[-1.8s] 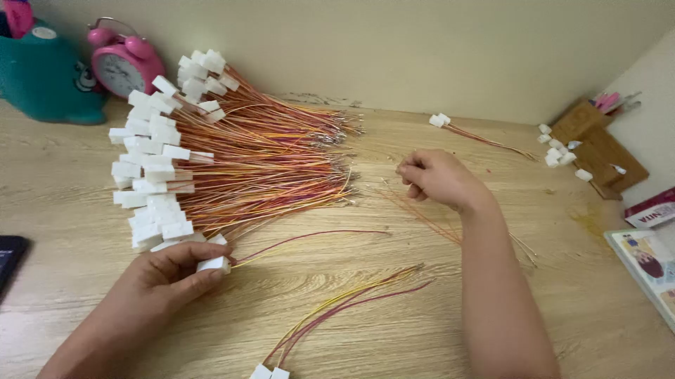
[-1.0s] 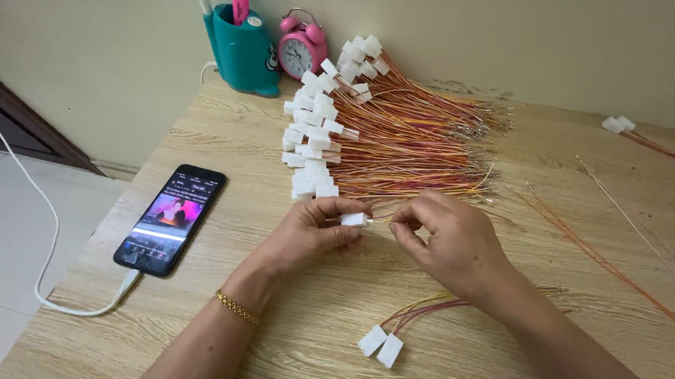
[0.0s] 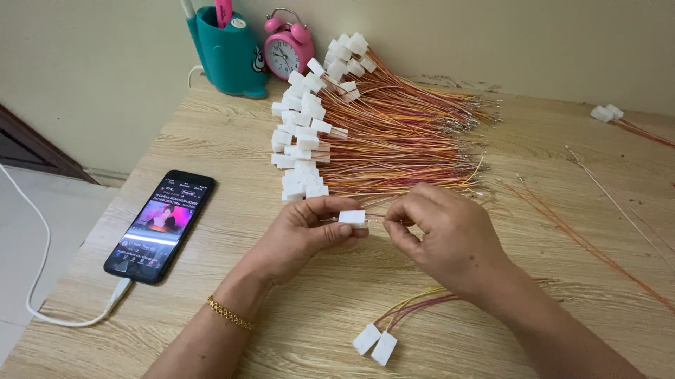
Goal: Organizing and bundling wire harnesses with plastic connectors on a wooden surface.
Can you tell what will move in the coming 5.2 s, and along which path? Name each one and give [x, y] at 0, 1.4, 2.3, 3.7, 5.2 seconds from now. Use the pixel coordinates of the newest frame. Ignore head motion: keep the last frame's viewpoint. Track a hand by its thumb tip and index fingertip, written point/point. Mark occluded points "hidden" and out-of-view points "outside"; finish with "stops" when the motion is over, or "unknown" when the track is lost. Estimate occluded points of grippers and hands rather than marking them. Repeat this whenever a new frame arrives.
white connector with red and yellow wires: [352, 218] [352, 221] [352, 219] [335, 215] [347, 211]
thin orange wire: [378, 218] [371, 222] [371, 223] [400, 212] hidden
thin white wire: [619, 207] [619, 207] [619, 207] [609, 193] [370, 213]
left hand: [350, 231]/[356, 207] [343, 218]/[355, 207] [344, 218]/[353, 207] [325, 221]/[337, 204] [339, 209]/[351, 196]
right hand: [391, 222]/[394, 225] [380, 221]/[383, 229] [377, 223]/[384, 229] [614, 164]/[610, 170] [383, 213]/[387, 215]

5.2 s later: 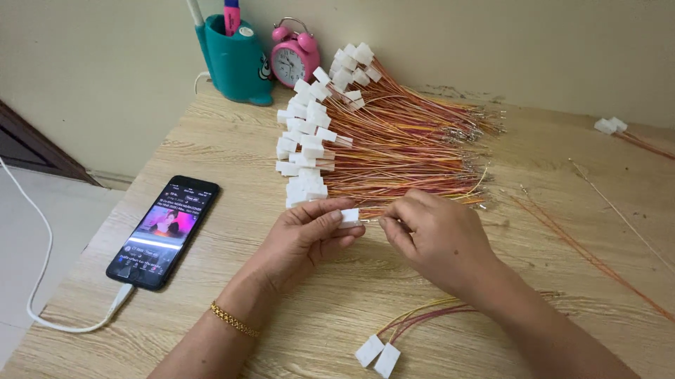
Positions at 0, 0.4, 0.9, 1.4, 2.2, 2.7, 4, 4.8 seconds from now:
white connector with red and yellow wires: [349, 217] [353, 219] [356, 222] [330, 154] hidden hidden hidden hidden
white connector with red and yellow wires: [369, 351] [369, 351] [369, 351] [369, 351] [363, 340] [373, 284] [344, 211] [372, 229]
white connector with red and yellow wires: [387, 360] [387, 360] [387, 360] [387, 360] [382, 352] [384, 294] [421, 368] [421, 368]
thin orange wire: [591, 257] [591, 257] [591, 257] [591, 257] [591, 257] [591, 257] [591, 257] [576, 218]
left hand: [341, 215]/[353, 202] [345, 217]/[356, 206] [349, 222]/[358, 209] [323, 149]/[327, 136] [360, 261]/[375, 240] [372, 294]/[385, 267] [333, 199]/[345, 202] [359, 222]/[372, 219]
right hand: [385, 220]/[389, 222] [380, 222]/[387, 227] [373, 228]/[380, 231] [434, 182]/[425, 173] [396, 326]/[408, 321] [414, 275]/[415, 278] [516, 279]/[515, 293] [552, 190]/[550, 208]

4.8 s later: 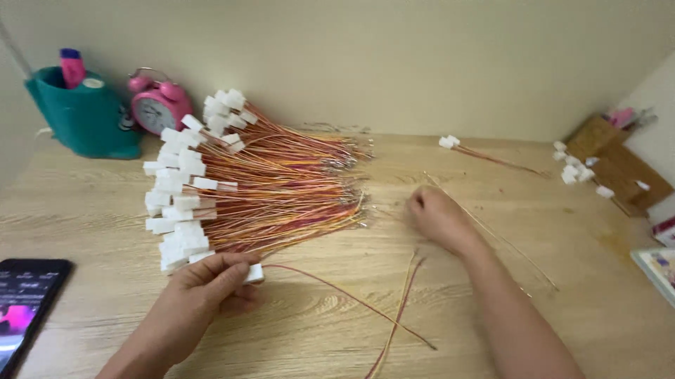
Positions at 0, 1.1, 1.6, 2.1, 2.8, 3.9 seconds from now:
white connector with red and yellow wires: [253, 273] [255, 270] [259, 268] [258, 268] [267, 274] [267, 277]
thin orange wire: [435, 221] [287, 261] [287, 263] [283, 266] [390, 276] [380, 266]
left hand: [244, 268]/[259, 261] [254, 270]/[263, 252] [252, 270]/[265, 251] [253, 270]/[266, 253] [260, 276]/[269, 257] [262, 278]/[270, 263]
right hand: [411, 201]/[413, 217] [295, 264]/[294, 266] [295, 265]/[300, 270] [294, 267]/[298, 272] [286, 274]/[297, 279] [281, 280]/[286, 277]

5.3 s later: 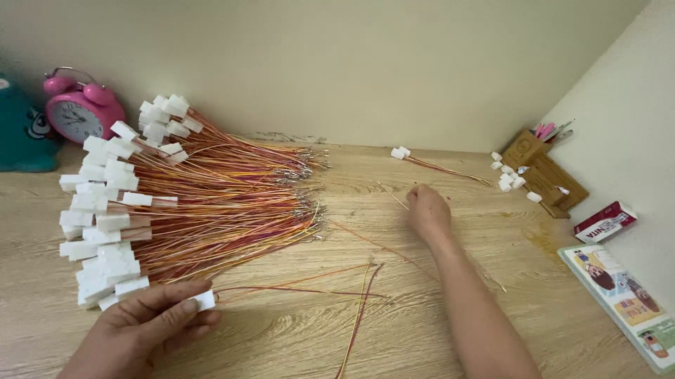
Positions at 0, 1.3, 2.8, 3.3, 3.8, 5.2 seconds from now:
white connector with red and yellow wires: [204, 301] [212, 302] [219, 305] [185, 262] [119, 174] hidden
white connector with red and yellow wires: outside outside outside outside outside [215, 284]
thin orange wire: [385, 248] [385, 248] [385, 248] [385, 248] [366, 233] [239, 283]
thin white wire: [417, 214] [229, 313] [224, 314] hidden hidden hidden
left hand: [193, 307]/[209, 282] [200, 298]/[218, 285] [208, 304]/[222, 287] [180, 267]/[188, 243] [110, 186]/[109, 172] [222, 291]/[224, 270]
right hand: [416, 197]/[409, 201] [247, 302]/[245, 306] [237, 308]/[240, 313] [267, 262]/[260, 268] [346, 199]/[350, 197] [265, 274]/[252, 280]

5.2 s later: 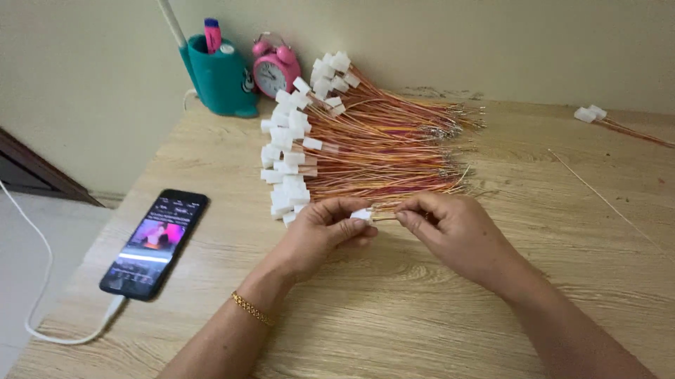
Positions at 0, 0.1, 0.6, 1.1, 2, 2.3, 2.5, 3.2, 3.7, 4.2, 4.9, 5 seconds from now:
white connector with red and yellow wires: [362, 216] [364, 216] [371, 222] [373, 218] [375, 223] [377, 223] [378, 225] [367, 224] [377, 222] stops
thin orange wire: [388, 215] [390, 213] [400, 210] [401, 214] [396, 222] [396, 225] [413, 224] [463, 224] [472, 223] hidden hidden hidden
thin white wire: [603, 199] [603, 199] [603, 199] [603, 199] [603, 199] [603, 199] [603, 199] [587, 171] [568, 161] [415, 224] stops
right hand: [408, 215]/[395, 218] [408, 217]/[397, 215] [417, 218]/[407, 216] [418, 213]/[411, 211] [411, 224]/[407, 224] [402, 227]/[402, 230] [395, 231]/[395, 233] [565, 159]/[575, 162] [551, 149]/[557, 154] [429, 225]/[427, 232] [424, 228]/[422, 234] [424, 228]/[422, 234]

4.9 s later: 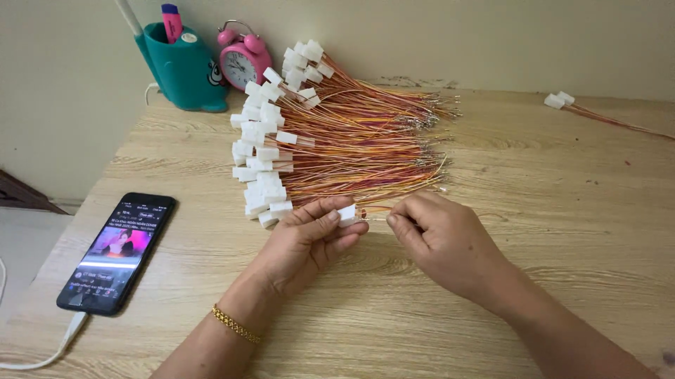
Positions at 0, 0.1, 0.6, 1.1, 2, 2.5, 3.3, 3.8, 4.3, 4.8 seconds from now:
left hand: [336, 215]/[349, 202] [337, 214]/[350, 201] [338, 214]/[350, 202] [347, 219]/[360, 205] [350, 218]/[359, 204] [350, 220]/[359, 204] [346, 218]/[358, 203] [343, 211]/[355, 199] [344, 212]/[356, 202] [347, 215]/[358, 201]
right hand: [394, 219]/[393, 226] [394, 219]/[393, 225] [392, 220]/[394, 228] [386, 225]/[392, 230] [378, 222]/[377, 225] [378, 226]/[378, 229] [381, 227]/[377, 227] [386, 215]/[386, 218] [380, 217]/[384, 221] [376, 223]/[377, 227]

